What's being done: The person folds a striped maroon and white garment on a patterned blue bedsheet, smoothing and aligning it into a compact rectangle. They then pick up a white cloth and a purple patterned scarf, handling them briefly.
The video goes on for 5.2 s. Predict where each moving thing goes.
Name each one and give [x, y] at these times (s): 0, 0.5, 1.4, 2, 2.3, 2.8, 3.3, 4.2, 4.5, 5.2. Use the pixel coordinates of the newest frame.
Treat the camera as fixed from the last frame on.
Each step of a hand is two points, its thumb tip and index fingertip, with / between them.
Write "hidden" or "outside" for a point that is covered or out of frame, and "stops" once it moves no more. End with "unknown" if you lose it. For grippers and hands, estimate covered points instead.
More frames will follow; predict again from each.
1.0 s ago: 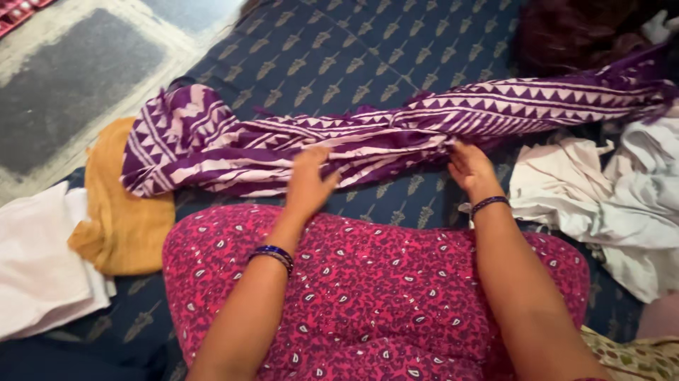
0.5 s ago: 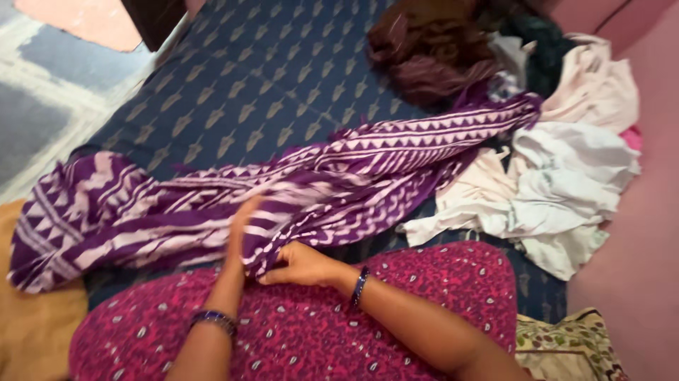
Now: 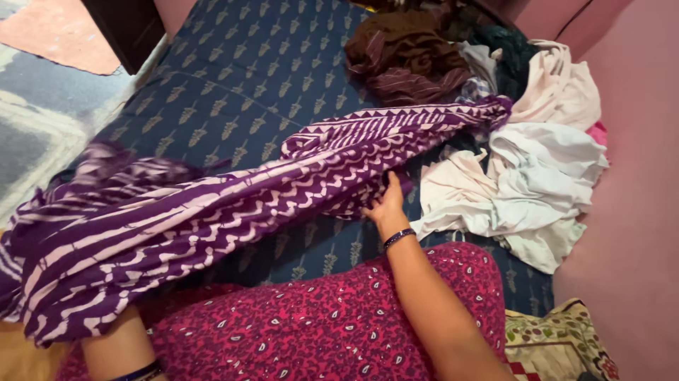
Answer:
purple and white patterned scarf: [265, 196] [227, 192] [204, 121] [247, 148] [259, 160] [272, 161] [270, 166] [267, 230] stops
left hand: [143, 246]/[143, 237] [45, 297]/[40, 288] [55, 261]/[42, 251] [26, 293]/[26, 267] [62, 274]/[27, 259] [225, 248]/[225, 234] [229, 244]/[224, 241] [395, 237]/[402, 228] [411, 318]/[445, 280] [203, 193]/[220, 168]
right hand: [394, 172]/[377, 180] [416, 63]/[395, 64] [477, 54]/[471, 41] [477, 164]/[467, 158] [455, 185]/[453, 186] [449, 195]/[448, 194] [449, 196]/[452, 195] [355, 167]/[357, 150] [403, 154]/[404, 142] [285, 365]/[226, 346]

